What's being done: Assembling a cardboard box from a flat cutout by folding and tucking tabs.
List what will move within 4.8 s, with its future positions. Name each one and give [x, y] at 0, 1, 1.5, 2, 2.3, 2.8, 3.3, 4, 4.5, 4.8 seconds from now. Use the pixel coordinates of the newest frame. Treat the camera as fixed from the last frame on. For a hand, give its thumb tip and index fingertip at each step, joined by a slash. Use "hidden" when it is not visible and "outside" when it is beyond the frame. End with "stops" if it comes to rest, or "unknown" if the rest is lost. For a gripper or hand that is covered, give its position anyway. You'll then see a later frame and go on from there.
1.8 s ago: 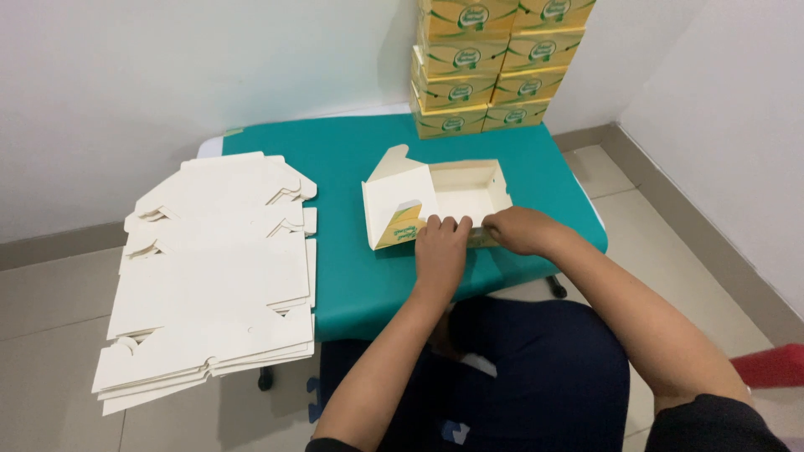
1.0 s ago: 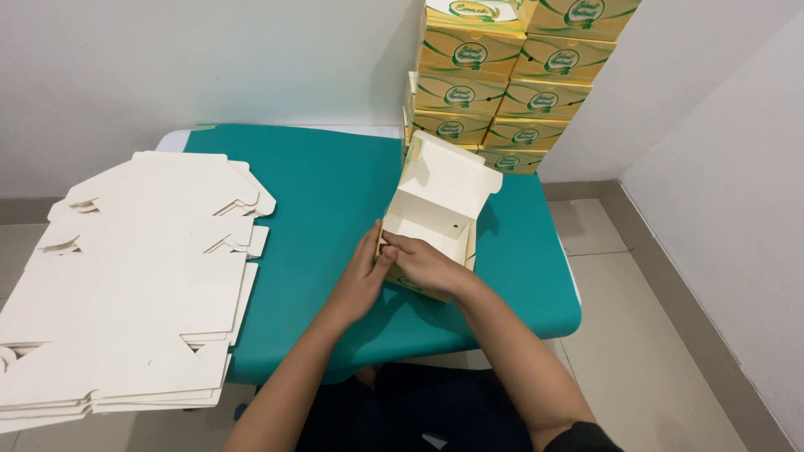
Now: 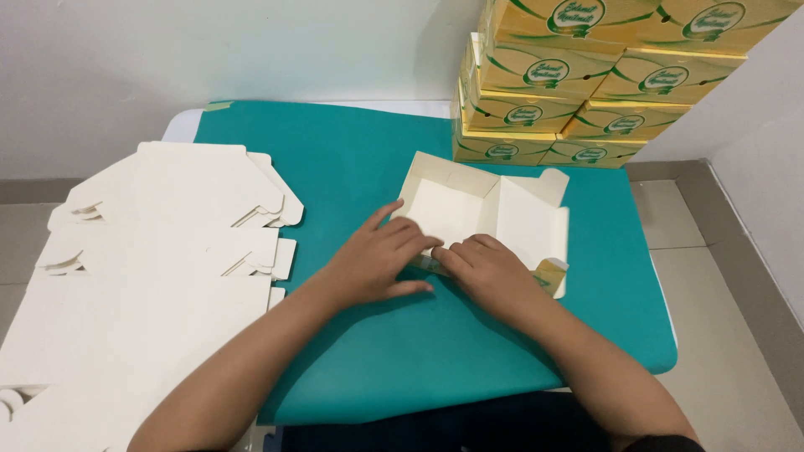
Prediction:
yellow snack box with lid: [455, 220] [436, 197] [432, 198] [434, 199] [433, 197] [433, 199] [435, 197] [436, 194] [414, 219] [403, 219]
left hand: [432, 286]/[433, 243] [403, 244]/[402, 228] [404, 246]/[404, 232] [406, 244]/[408, 231] [413, 247]/[410, 233] [409, 238]/[402, 228] [429, 256]/[432, 203] [432, 270]/[448, 216] [304, 170]/[318, 146] [339, 185]/[365, 165]
right hand: [444, 266]/[435, 253] [457, 236]/[455, 220] [463, 226]/[458, 218] [443, 238]/[440, 232] [432, 241]/[429, 233] [431, 245]/[431, 238] [430, 245]/[433, 236] [426, 254]/[433, 240] [419, 271]/[422, 270] [450, 231]/[448, 258]

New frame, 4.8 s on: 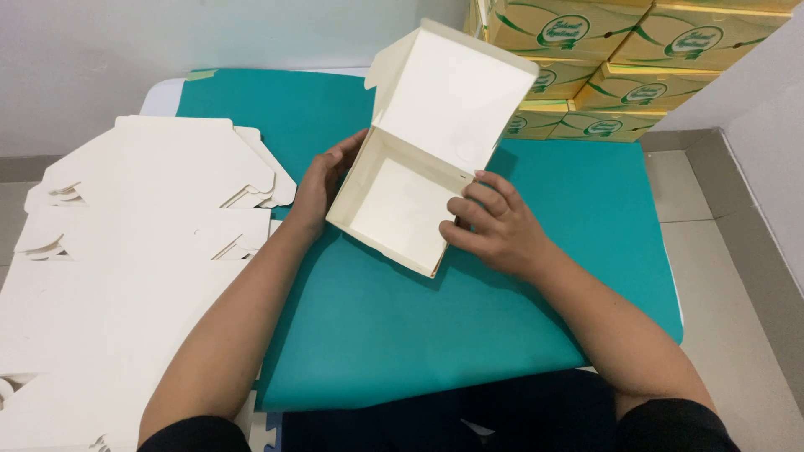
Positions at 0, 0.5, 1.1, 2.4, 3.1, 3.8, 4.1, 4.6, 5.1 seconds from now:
yellow snack box with lid: [408, 188] [413, 187] [420, 190] [430, 189] [431, 190] [432, 191] [427, 179] [430, 172] [426, 167]
left hand: [340, 152]/[367, 132] [346, 149]/[355, 136] [358, 152]/[359, 132] [380, 174]/[370, 127] [382, 179]/[369, 127] [384, 182]/[369, 129] [369, 178]/[369, 123] [388, 197]/[379, 140] [390, 194]/[390, 158]
right hand: [458, 201]/[456, 230] [477, 177]/[456, 165] [498, 156]/[487, 123] [491, 172]/[489, 129] [489, 182]/[492, 131] [493, 189]/[497, 137] [477, 185]/[474, 132] [472, 189]/[470, 139] [462, 196]/[453, 159]

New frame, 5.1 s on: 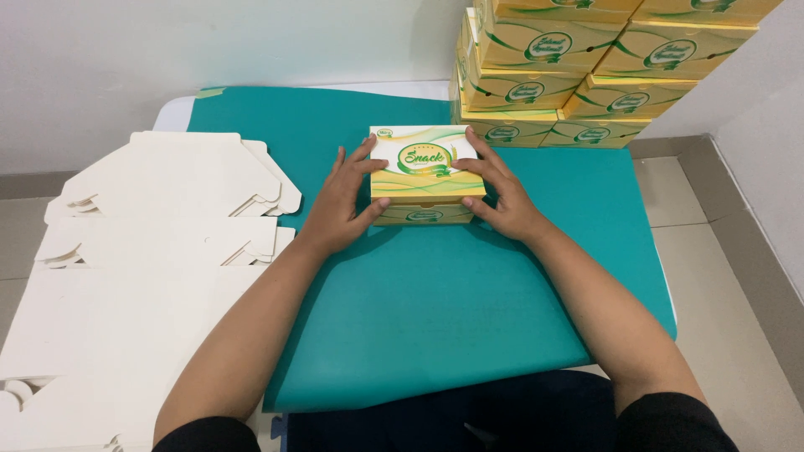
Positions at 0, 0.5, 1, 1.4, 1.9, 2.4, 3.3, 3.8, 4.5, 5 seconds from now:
yellow snack box with lid: [425, 173] [425, 172] [424, 172] [414, 165] outside outside hidden hidden hidden hidden
flat die-cut cardboard box blank: [148, 280] [148, 280] [148, 280] [148, 280] [148, 280] [148, 280] [138, 289] [130, 288] [268, 299] [437, 255]
left hand: [391, 199]/[390, 165] [386, 190]/[389, 161] [383, 188]/[391, 145] [370, 174]/[353, 169] [508, 69]/outside outside [97, 382]/[67, 338] [58, 383]/[61, 359] [235, 361]/[240, 351] [393, 303]/[390, 276]
right hand: [459, 200]/[450, 164] [470, 181]/[461, 143] [459, 185]/[471, 125] [459, 200]/[470, 163] [594, 54]/[619, 16] outside [216, 398]/[195, 350] [211, 357]/[202, 343] [422, 317]/[395, 320] [501, 304]/[507, 274]

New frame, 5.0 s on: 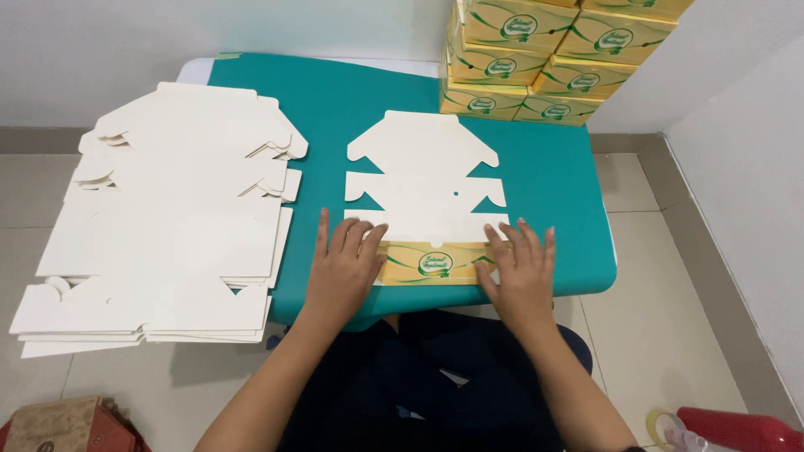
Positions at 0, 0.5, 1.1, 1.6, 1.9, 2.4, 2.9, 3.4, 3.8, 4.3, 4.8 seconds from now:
flat die-cut cardboard box blank: [425, 201] [428, 205] [432, 206] [434, 206] [435, 213] [429, 236] [425, 218] [427, 217] stops
left hand: [383, 253]/[382, 224] [422, 320]/[415, 278] [424, 321]/[419, 279] [412, 303]/[391, 268] [433, 320]/[414, 254] [474, 397]/[481, 382] [456, 330]/[444, 266] [454, 304]/[444, 266] [434, 310]/[406, 270] [411, 311]/[385, 272] [385, 266]/[348, 234]
right hand: [480, 258]/[486, 227] [433, 313]/[427, 272] [429, 305]/[432, 274] [433, 299]/[429, 272] [429, 304]/[422, 278] [463, 288]/[445, 270] [437, 218]/[428, 203] [451, 281]/[448, 259] [452, 276]/[453, 261] [407, 279]/[405, 262] [470, 269]/[491, 232]

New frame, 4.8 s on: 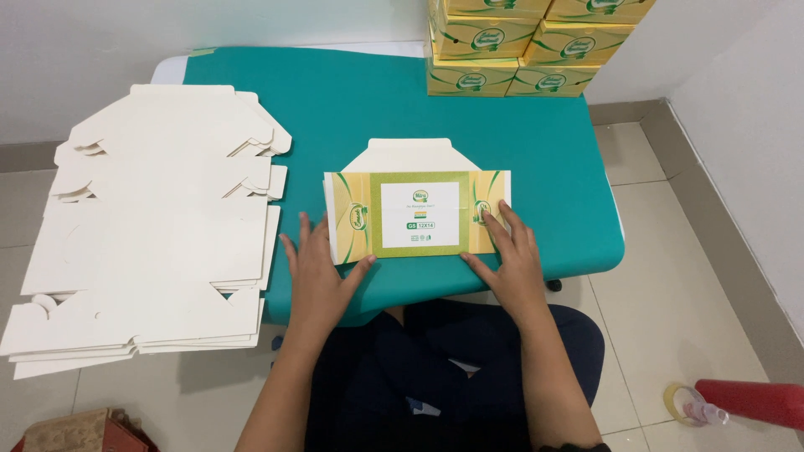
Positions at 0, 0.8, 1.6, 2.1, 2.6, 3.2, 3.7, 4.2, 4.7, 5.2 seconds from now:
flat die-cut cardboard box blank: [417, 203] [431, 166] [412, 167] [413, 167] [412, 163] [475, 150] [465, 202] [457, 201] stops
left hand: [374, 255]/[334, 226] [368, 193]/[344, 170] [438, 310]/[402, 235] [440, 305]/[403, 235] [435, 297]/[400, 232] [441, 314]/[424, 239] [364, 251]/[384, 224] [350, 238]/[339, 234] [366, 268]/[361, 250] [371, 253]/[363, 247]
right hand: [463, 253]/[482, 212] [432, 263]/[440, 221] [429, 239]/[430, 233] [415, 237]/[418, 230] [489, 203]/[493, 194] [551, 162]/[556, 148] [439, 281]/[430, 247] [371, 279]/[369, 242] [368, 265]/[365, 242] [376, 263]/[372, 244]

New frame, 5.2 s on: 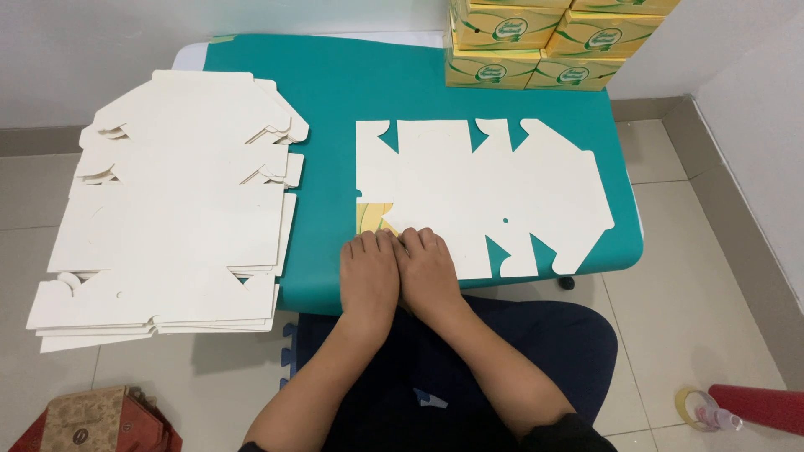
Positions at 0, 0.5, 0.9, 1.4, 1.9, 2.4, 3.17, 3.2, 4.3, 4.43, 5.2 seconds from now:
flat die-cut cardboard box blank: [474, 197] [475, 196] [476, 191] [475, 192] [474, 192] [475, 190] [472, 191] [468, 191] [456, 191] stops
left hand: [386, 245]/[379, 239] [390, 258]/[391, 232] [409, 254]/[390, 233] [414, 258]/[408, 230] [420, 258]/[406, 231] [423, 257]/[406, 232] [498, 293]/[472, 238] [496, 292]/[468, 238] [489, 306]/[468, 242] stops
right hand: [392, 255]/[388, 235] [448, 267]/[444, 240] [459, 225]/[475, 203] [424, 251]/[419, 235] [427, 253]/[420, 235] [466, 265]/[472, 236] [518, 275]/[515, 238] [516, 272]/[514, 236] [492, 247]/[486, 223] [493, 257]/[486, 231] [549, 224]/[555, 218]

